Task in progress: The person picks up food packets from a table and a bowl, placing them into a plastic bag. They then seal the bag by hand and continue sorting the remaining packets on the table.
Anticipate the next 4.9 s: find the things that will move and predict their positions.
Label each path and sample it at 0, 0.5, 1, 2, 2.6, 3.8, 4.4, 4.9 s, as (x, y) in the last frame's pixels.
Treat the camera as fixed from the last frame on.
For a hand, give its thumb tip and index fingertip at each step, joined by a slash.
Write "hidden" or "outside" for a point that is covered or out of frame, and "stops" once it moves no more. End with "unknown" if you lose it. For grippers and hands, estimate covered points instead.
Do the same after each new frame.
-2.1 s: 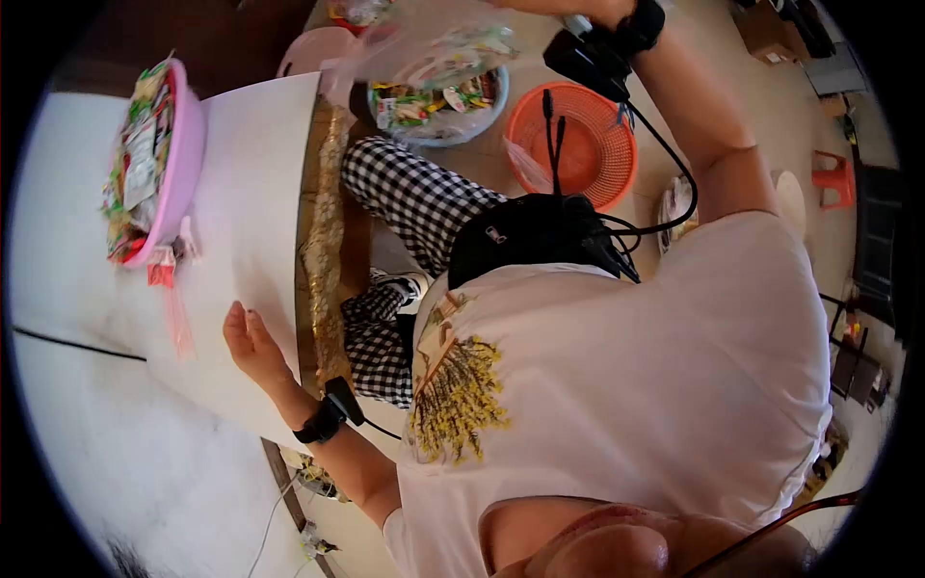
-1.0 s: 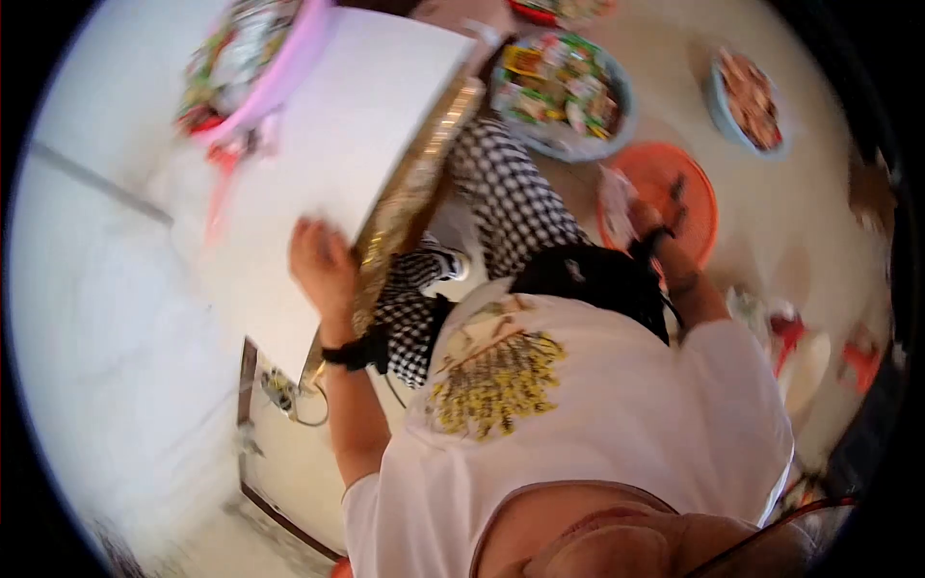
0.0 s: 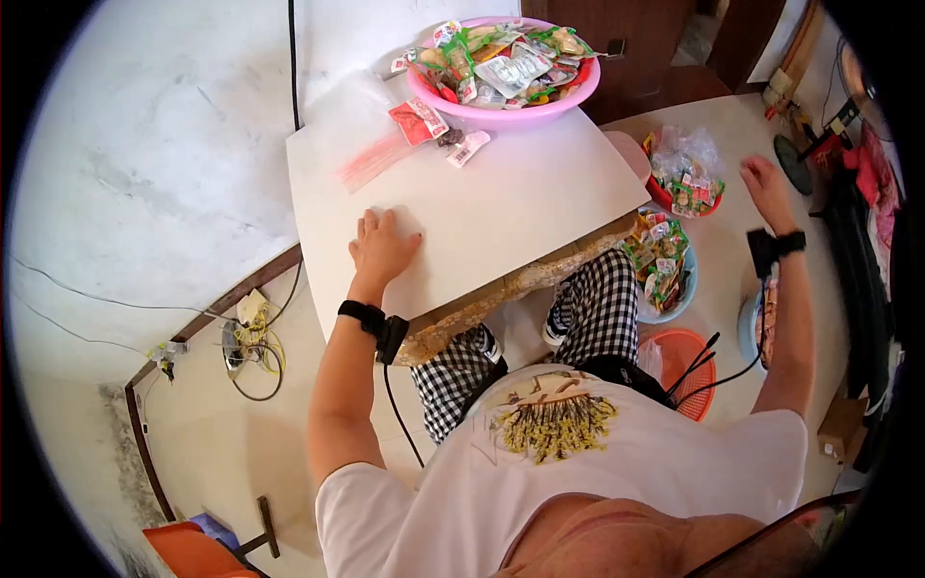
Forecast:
green-edged snack packet: (462, 55) (462, 55) (463, 53) (412, 217) (398, 215) (398, 215) (387, 203) (361, 219)
green-edged snack packet: hidden hidden hidden hidden hidden (450, 174) (439, 203) (415, 207)
left hand: (416, 238)/(391, 214) (409, 227)/(379, 207) (407, 225)/(377, 206) (392, 224)/(374, 203) (408, 231)/(392, 206) (406, 230)/(388, 208) (400, 228)/(388, 207) (420, 237)/(394, 204)
right hand: (744, 174)/(745, 169) (462, 84)/(469, 83) (462, 62)/(478, 63) (419, 208)/(428, 215) (541, 77)/(540, 74) (458, 168)/(446, 168) (435, 229)/(428, 205) (423, 209)/(412, 197)

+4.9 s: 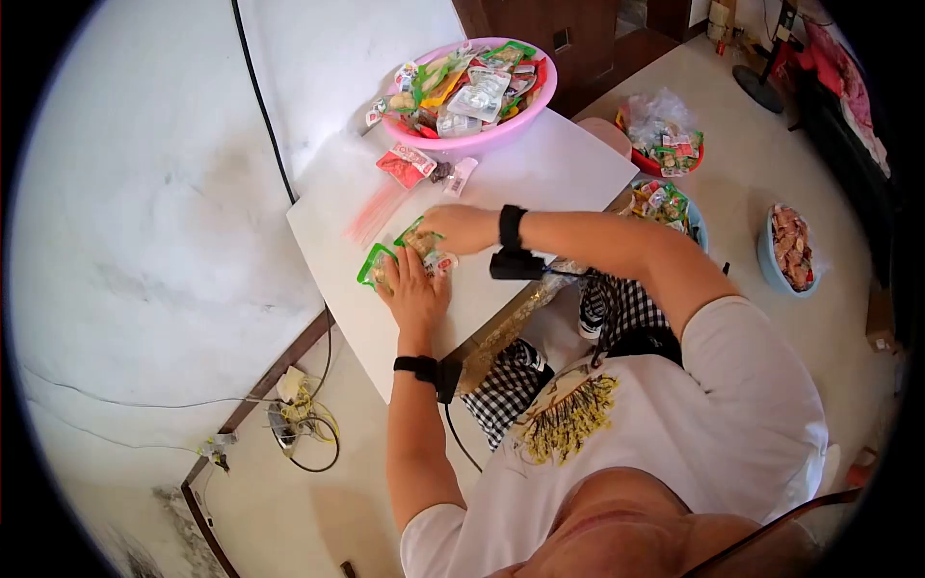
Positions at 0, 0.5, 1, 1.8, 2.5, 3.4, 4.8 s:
green-edged snack packet: (380, 269) (366, 289) stops
green-edged snack packet: (426, 246) (389, 266) stops
green-edged snack packet: (506, 56) (500, 52) (501, 38) (459, 231) (412, 246) (422, 248) (422, 248)
left hand: (439, 272)/(406, 248) (445, 276)/(406, 248) (444, 273)/(406, 248) (440, 271)/(403, 251) (414, 296)/(392, 264) (521, 282)/(496, 250) (519, 284)/(494, 252)
right hand: (435, 244)/(422, 236) (521, 75)/(511, 70) (515, 25)/(506, 23) (485, 223)/(472, 230) (430, 274)/(418, 261) (520, 102)/(515, 102) (505, 106)/(502, 98)

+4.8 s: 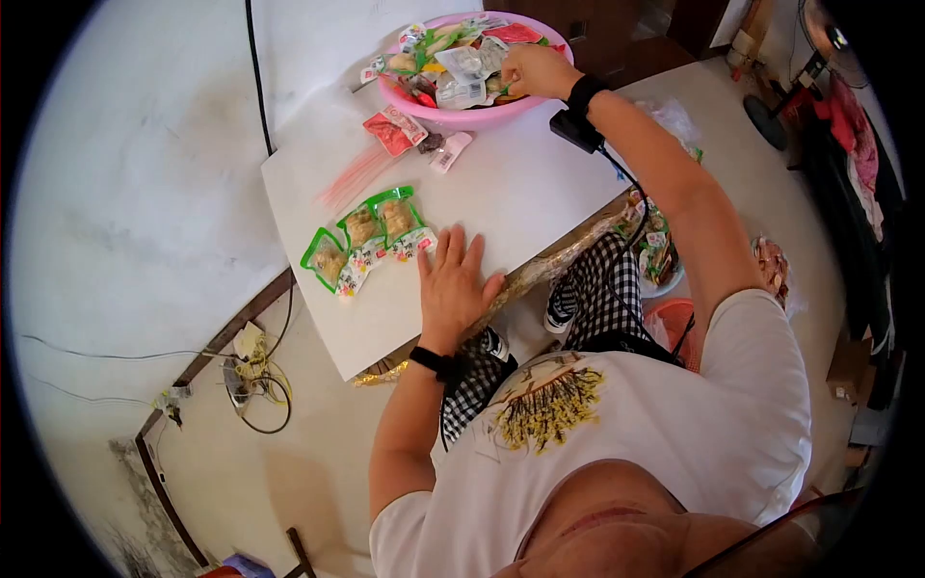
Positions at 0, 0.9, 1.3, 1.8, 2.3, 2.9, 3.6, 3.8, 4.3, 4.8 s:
green-edged snack packet: (500, 81) (508, 127) (497, 276) (437, 213) (428, 200) stops
left hand: (498, 274)/(477, 237) (484, 266)/(460, 232) (473, 272)/(470, 260) (452, 239)/(454, 231) (467, 282)/(462, 270) (466, 278)/(456, 260) (463, 279)/(453, 261) stops
right hand: (514, 86)/(512, 78) (506, 97)/(518, 103) (479, 257)/(478, 243) (454, 228)/(434, 214) (439, 216)/(422, 206) (351, 159)/(348, 157) (340, 163)/(343, 161) (346, 167)/(348, 166) (326, 143)/(330, 142) (355, 136)/(354, 130)

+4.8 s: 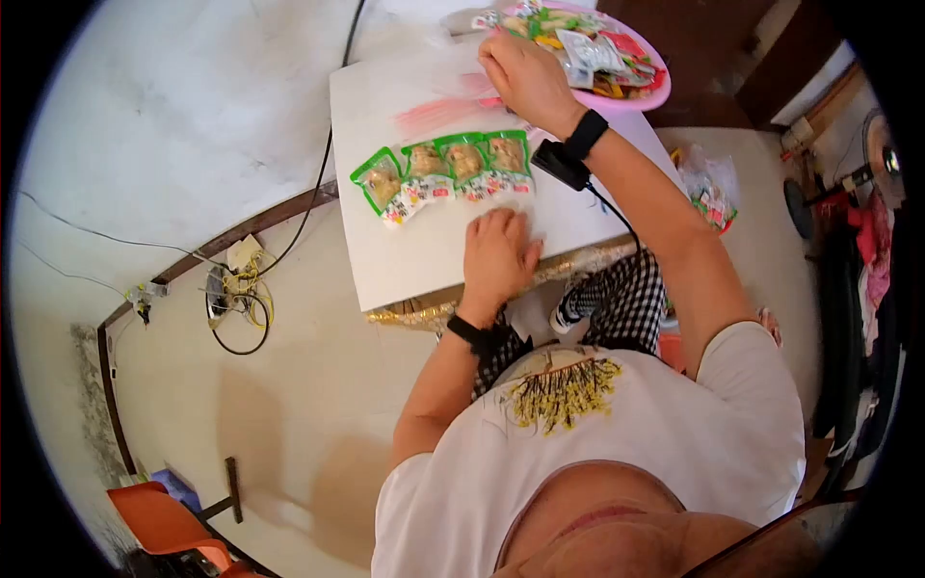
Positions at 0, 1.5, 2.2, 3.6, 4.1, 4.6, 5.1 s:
green-edged snack packet: (383, 186) (383, 186) (382, 178) (560, 218) (583, 209) (625, 199) (591, 194)
clear zip bag: (441, 69) (583, 199) (572, 205) (607, 208) (620, 201) (662, 201) (630, 191)
left hand: (531, 242)/(520, 217) (210, 336)/(199, 312) (402, 198)/(367, 207) (540, 237)/(540, 224) (559, 250)/(578, 219) (600, 228)/(615, 201) (589, 242)/(586, 224)
right hand: (486, 63)/(488, 57) (618, 240)/(616, 233) (606, 249)/(607, 245) (609, 261)/(612, 258) (616, 259)/(620, 258) (631, 258)/(632, 255) (644, 251)/(646, 248)

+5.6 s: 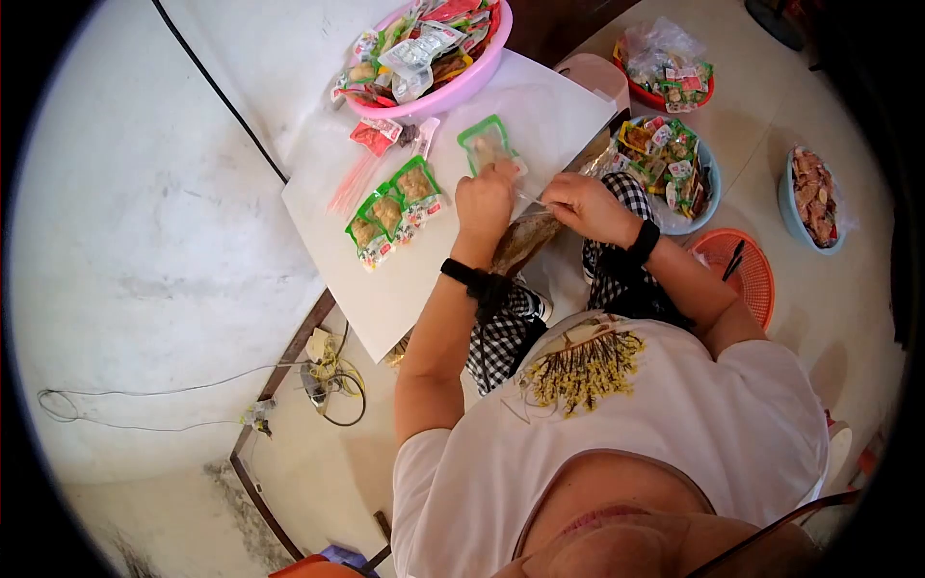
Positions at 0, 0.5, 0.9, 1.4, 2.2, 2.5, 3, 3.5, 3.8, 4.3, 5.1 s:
green-edged snack packet: (491, 150) (493, 139) (486, 144) (460, 160) (471, 154) stops
green-edged snack packet: (370, 240) (370, 240) (370, 240) (370, 240) (354, 240) (368, 269) (483, 258) (495, 214) (503, 193) (515, 177) (528, 169)
clear zip bag: (520, 144) (515, 145) (506, 156) (471, 180) (473, 196) (476, 195) (481, 187) (488, 182) (496, 172) (502, 170) (507, 164)
left hand: (507, 186)/(506, 178) (494, 177)/(492, 179) (512, 180)/(514, 179) (484, 202)/(483, 193) (363, 245)/(354, 251) (364, 286)/(358, 283) (469, 271)/(467, 260) (488, 233)/(486, 222) (488, 212)/(488, 204) (505, 191)/(514, 190) (509, 201)/(506, 183)
right hand: (555, 210)/(551, 204) (565, 198)/(559, 194) (567, 205)/(559, 199) (549, 219)/(539, 213) (529, 235)/(532, 231) (525, 230)/(528, 226) (520, 226)/(520, 221) (519, 231)/(516, 225) (526, 236)/(524, 229) (535, 228)/(532, 223) (537, 227)/(539, 224)

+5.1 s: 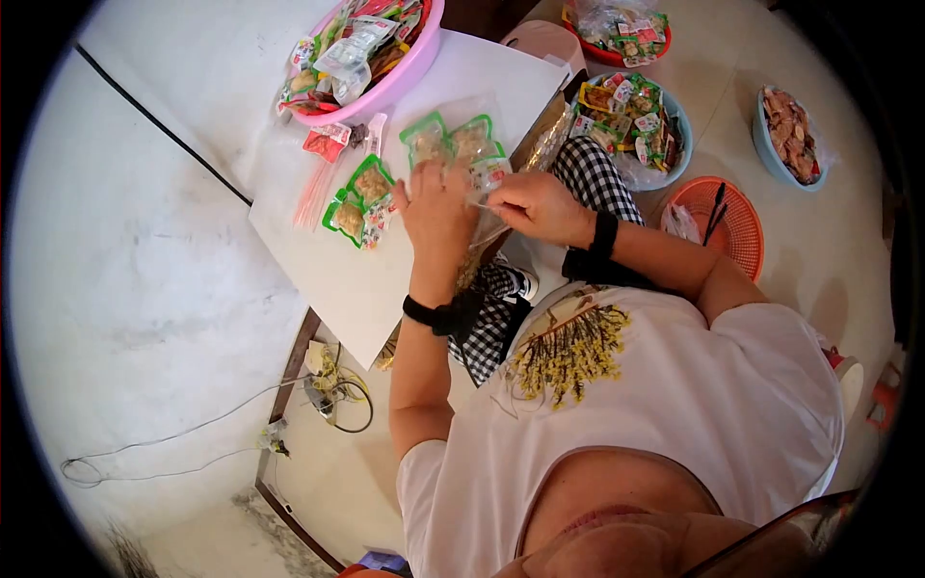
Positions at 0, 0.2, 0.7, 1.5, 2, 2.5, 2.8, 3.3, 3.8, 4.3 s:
green-edged snack packet: (478, 150) (476, 139) (468, 129) stops
green-edged snack packet: (351, 220) (351, 220) (351, 220) (342, 222) (448, 266) (446, 191) (433, 170) (431, 168) (429, 162) (420, 149)
clear zip bag: (455, 149) (454, 146) (454, 158) (450, 171) (445, 170) (441, 162) stops
left hand: (465, 186)/(458, 168) (470, 182)/(470, 172) (466, 178)/(469, 165) (341, 236)/(339, 243) (432, 284)/(429, 265) (446, 222)/(443, 198) (436, 196)/(421, 176) (450, 200)/(444, 177) (444, 193)/(439, 172) (438, 169)/(433, 153)
right hand: (498, 209)/(499, 205) (499, 215)/(501, 210) (506, 211)/(500, 204) (503, 215)/(498, 208) (482, 202)/(485, 195) (485, 212)/(469, 203) (478, 228)/(466, 222) (481, 231)/(471, 226) (480, 231)/(468, 224) (482, 224)/(468, 217)

